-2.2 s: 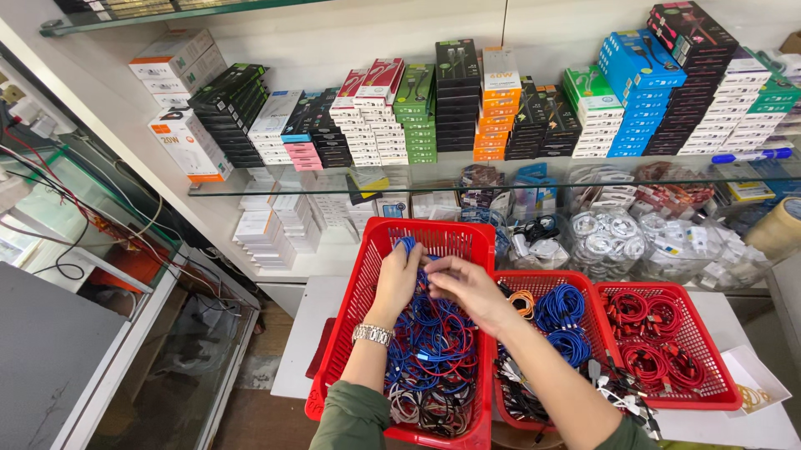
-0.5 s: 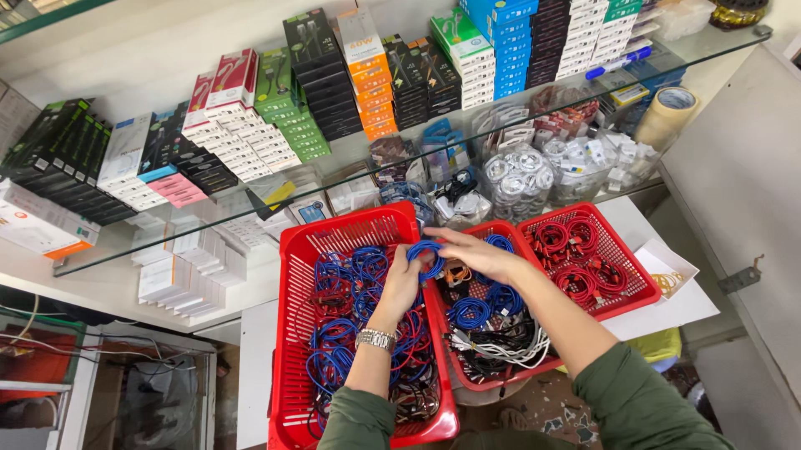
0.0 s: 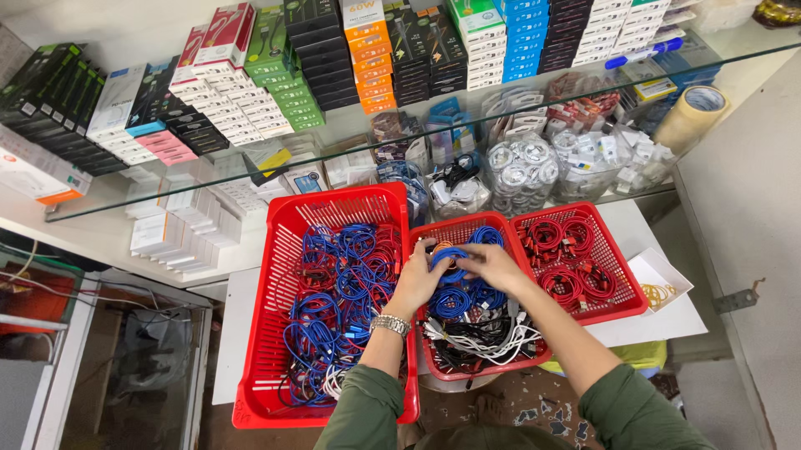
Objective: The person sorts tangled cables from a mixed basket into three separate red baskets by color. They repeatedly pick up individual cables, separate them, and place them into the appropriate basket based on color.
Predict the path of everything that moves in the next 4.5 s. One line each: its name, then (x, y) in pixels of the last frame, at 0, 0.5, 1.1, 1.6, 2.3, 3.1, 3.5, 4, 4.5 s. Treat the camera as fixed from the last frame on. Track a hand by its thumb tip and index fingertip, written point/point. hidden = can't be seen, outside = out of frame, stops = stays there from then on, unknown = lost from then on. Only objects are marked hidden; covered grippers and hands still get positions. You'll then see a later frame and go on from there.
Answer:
blue braided cable: (449, 264) (454, 302) (446, 306) (439, 310) stops
red braided cable: hidden hidden hidden hidden (304, 250) (235, 299) (253, 294) (269, 242) (298, 203)
left hand: (444, 264)/(431, 245) (440, 309)/(440, 308) (343, 268)/(351, 261) (327, 266)/(339, 269) (291, 250)/(301, 260) (192, 273)/(219, 270) (200, 286)/(222, 270) (298, 262)/(272, 237) (351, 246)/(355, 244)
right hand: (458, 264)/(454, 250) (458, 305)/(456, 286) (396, 272)/(394, 269) (346, 249)/(355, 246) (318, 232)/(332, 238) (328, 314)/(332, 325) (358, 276)/(348, 253) (288, 227)/(290, 235) (320, 201)/(310, 211)

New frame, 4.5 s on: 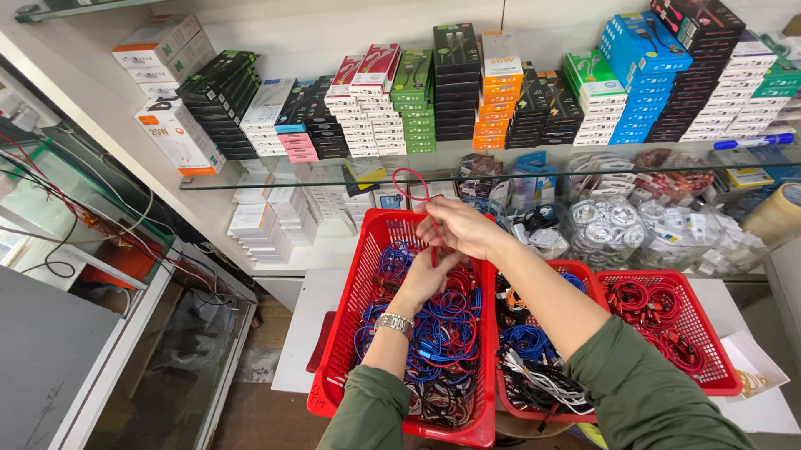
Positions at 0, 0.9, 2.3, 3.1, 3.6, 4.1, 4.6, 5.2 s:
red braided cable: (418, 206) (442, 240) (449, 289) (433, 226) (417, 256) (411, 260) (414, 235) (416, 233)
left hand: (461, 254)/(460, 255) (430, 237)/(446, 251) (410, 228)/(428, 238) (404, 249)/(416, 266) (406, 262)/(414, 271) (410, 241)/(413, 245) (402, 209)/(416, 211) (402, 209)/(415, 215)
right hand: (436, 209)/(424, 216) (458, 258)/(451, 247) (441, 254)/(438, 230) (478, 202)/(472, 208) (432, 254)/(429, 256) (420, 292)/(415, 297) (432, 267)/(421, 278) (427, 276)/(419, 285)

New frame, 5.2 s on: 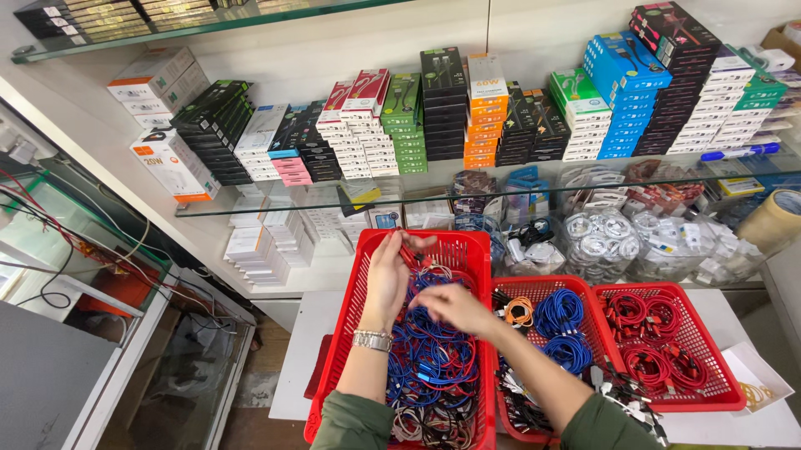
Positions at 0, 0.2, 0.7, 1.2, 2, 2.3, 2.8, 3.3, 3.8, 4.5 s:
red braided cable: (408, 257) (410, 276) (377, 271) (396, 283) (423, 290) (436, 269) (466, 272) (500, 278) (545, 285) (702, 346)
left hand: (393, 235)/(406, 241) (406, 267)/(397, 278) (384, 256)/(384, 265) (385, 257)/(394, 266) (418, 264)/(431, 288) (443, 261)/(429, 258) (459, 275)/(457, 264) (488, 279)/(481, 263) (535, 279)/(528, 281) (682, 331)/(673, 318)
right hand: (421, 300)/(413, 309) (425, 291)/(421, 296) (406, 322)/(399, 323) (412, 305)/(407, 310) (430, 286)/(431, 288) (440, 268)/(441, 275) (467, 268)/(469, 266) (504, 276)/(507, 270) (550, 283)/(553, 265) (720, 355)/(724, 339)

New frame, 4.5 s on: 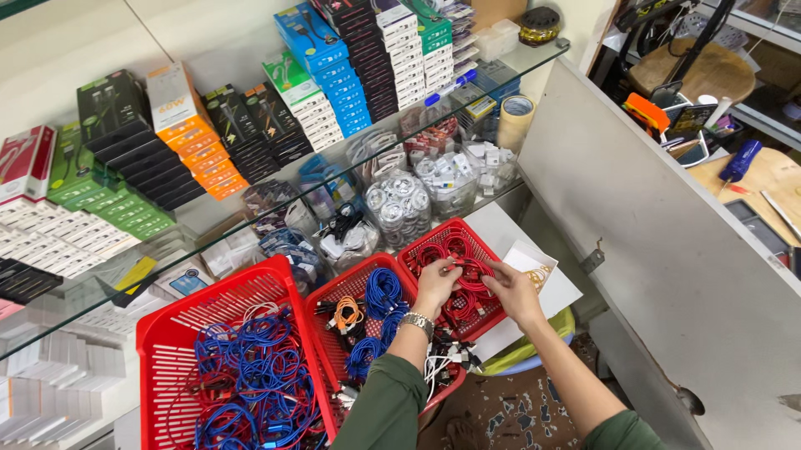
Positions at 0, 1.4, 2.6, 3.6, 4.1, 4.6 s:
red braided cable: (473, 275) (465, 303) stops
blue braided cable: hidden hidden (157, 345) (104, 383) (50, 426) (122, 395)
left hand: (461, 267)/(455, 257) (274, 349)/(277, 341) (150, 407)/(136, 411) outside/(91, 430) outside/(48, 437) (190, 417)/(181, 427)
right hand: (483, 278)/(484, 261) (286, 339)/(286, 329) (137, 363)/(122, 355) (158, 359)/(177, 376) (165, 425)/(170, 410) (76, 374)/(90, 380)

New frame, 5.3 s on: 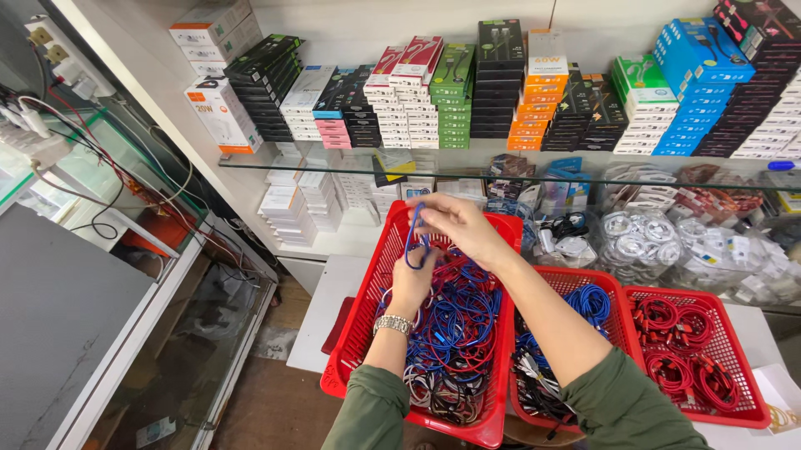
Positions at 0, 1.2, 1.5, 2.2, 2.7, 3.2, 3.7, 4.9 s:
blue braided cable: (416, 240) (408, 217) (456, 244) (426, 250) (473, 221) (412, 279) (420, 282) (443, 255)
left hand: (440, 253)/(440, 255) (393, 226)/(405, 237) (362, 231)/(374, 240) (370, 223)/(382, 232) (433, 251)/(438, 270) (416, 233)/(425, 223) (426, 237)/(437, 232) (426, 226)/(439, 228)
right hand: (433, 213)/(422, 202) (487, 215)/(477, 220) (565, 207)/(570, 205) (513, 302)/(510, 308) (499, 214)/(493, 217) (419, 312)/(408, 317) (433, 347)/(428, 351) (445, 273)/(435, 280)

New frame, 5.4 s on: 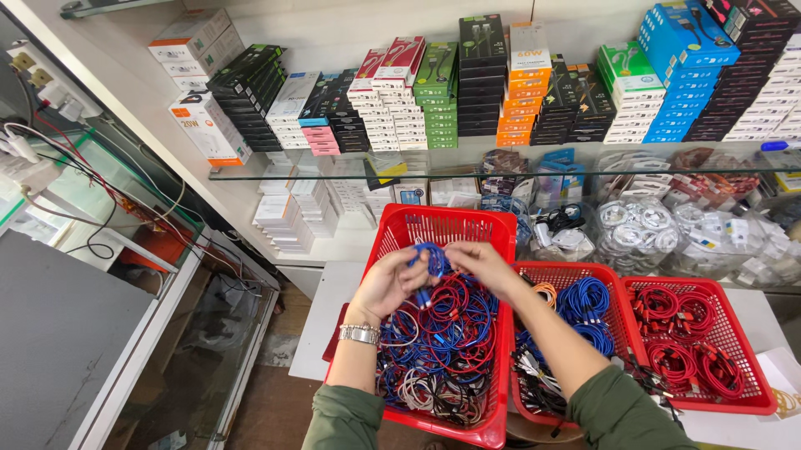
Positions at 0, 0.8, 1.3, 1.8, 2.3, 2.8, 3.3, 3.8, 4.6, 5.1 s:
blue braided cable: (431, 265) (395, 270) (409, 259) (406, 266) (425, 264) (444, 265) (442, 262) (440, 258) (448, 263) (477, 276)
left hand: (413, 246)/(424, 261) (387, 241)/(397, 244) (391, 245)/(404, 254) (385, 248)/(389, 261) (419, 266)/(420, 267) (435, 268)/(440, 264) (435, 264)/(432, 265) (437, 267)/(432, 260) (439, 265)/(442, 261) (462, 272)/(466, 272)
right hand: (449, 253)/(440, 257) (413, 315)/(406, 320) (429, 271)/(422, 271) (430, 277)/(418, 275) (443, 260)/(439, 253) (468, 254)/(462, 250) (466, 255)/(464, 253) (439, 265)/(443, 262) (472, 262)/(455, 258) (482, 280)/(475, 275)

